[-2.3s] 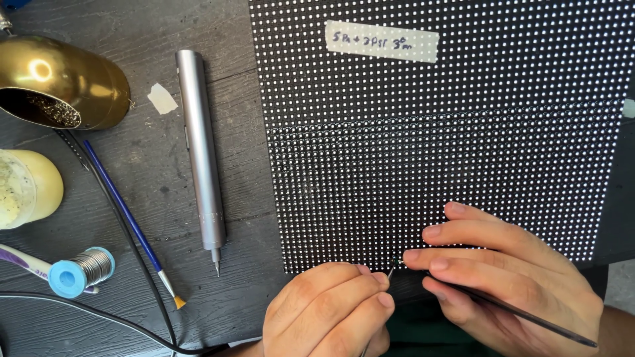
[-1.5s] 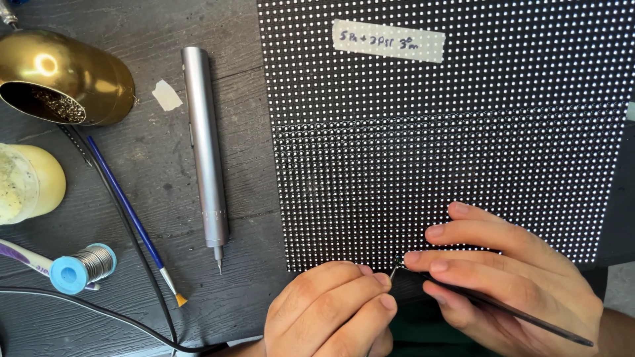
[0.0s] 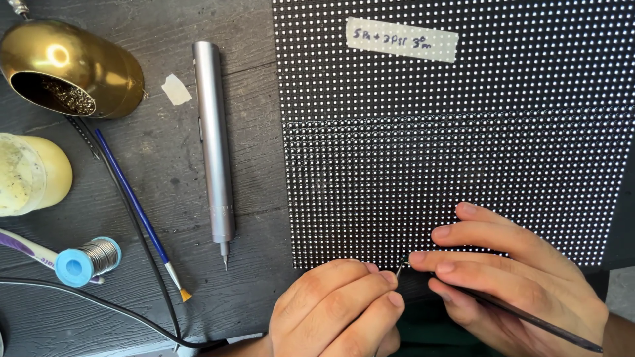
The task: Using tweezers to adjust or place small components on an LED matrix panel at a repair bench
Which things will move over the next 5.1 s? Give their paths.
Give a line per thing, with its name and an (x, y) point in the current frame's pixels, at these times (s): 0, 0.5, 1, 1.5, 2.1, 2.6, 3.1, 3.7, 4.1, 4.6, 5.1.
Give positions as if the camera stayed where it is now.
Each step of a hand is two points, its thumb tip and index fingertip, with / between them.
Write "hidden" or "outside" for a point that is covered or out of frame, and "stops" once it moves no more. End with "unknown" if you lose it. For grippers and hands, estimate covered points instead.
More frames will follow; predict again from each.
fine-tipped silver metal tool: (399, 272) (399, 272) (398, 271) (393, 273) (391, 272) (392, 272) (391, 273) (391, 272) (391, 271) (388, 271) (385, 273)

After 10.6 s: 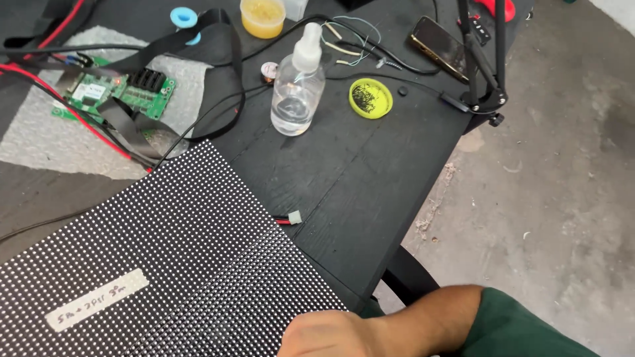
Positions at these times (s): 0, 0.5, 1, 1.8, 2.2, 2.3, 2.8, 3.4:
right hand: outside (311, 342)/(293, 346) outside outside outside outside outside outside

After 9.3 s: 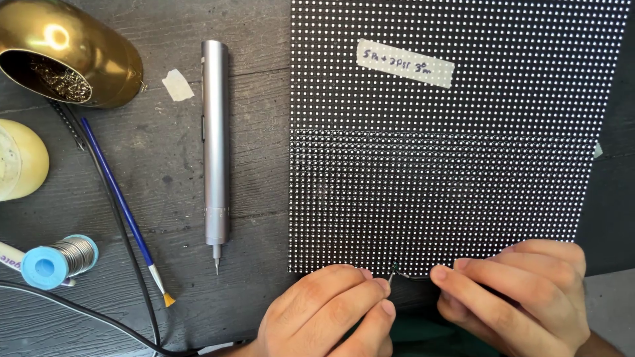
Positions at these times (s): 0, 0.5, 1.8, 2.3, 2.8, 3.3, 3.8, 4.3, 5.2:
fine-tipped silver metal tool: (390, 279) (392, 277) (394, 276) (397, 276) (402, 275) (406, 277) (408, 280) (410, 282) (415, 279)
long black tweezers: (490, 291) (491, 290) (494, 288) (498, 284) stops
left hand: (385, 320)/(386, 307) (386, 321)/(386, 307) (385, 314)/(391, 305) (389, 312)/(392, 304) (392, 301)/(394, 307) (398, 305)/(399, 308) (396, 308)/(401, 309) (399, 309)/(404, 311) (404, 307)/(409, 306)
right hand: (444, 283)/(445, 272) (440, 278)/(444, 272) (442, 276)/(454, 269) (448, 269)/(454, 267) (452, 273)/(458, 267) (451, 272)/(455, 267) (448, 274)/(448, 265) (449, 273)/(447, 264) (448, 278)/(452, 268)

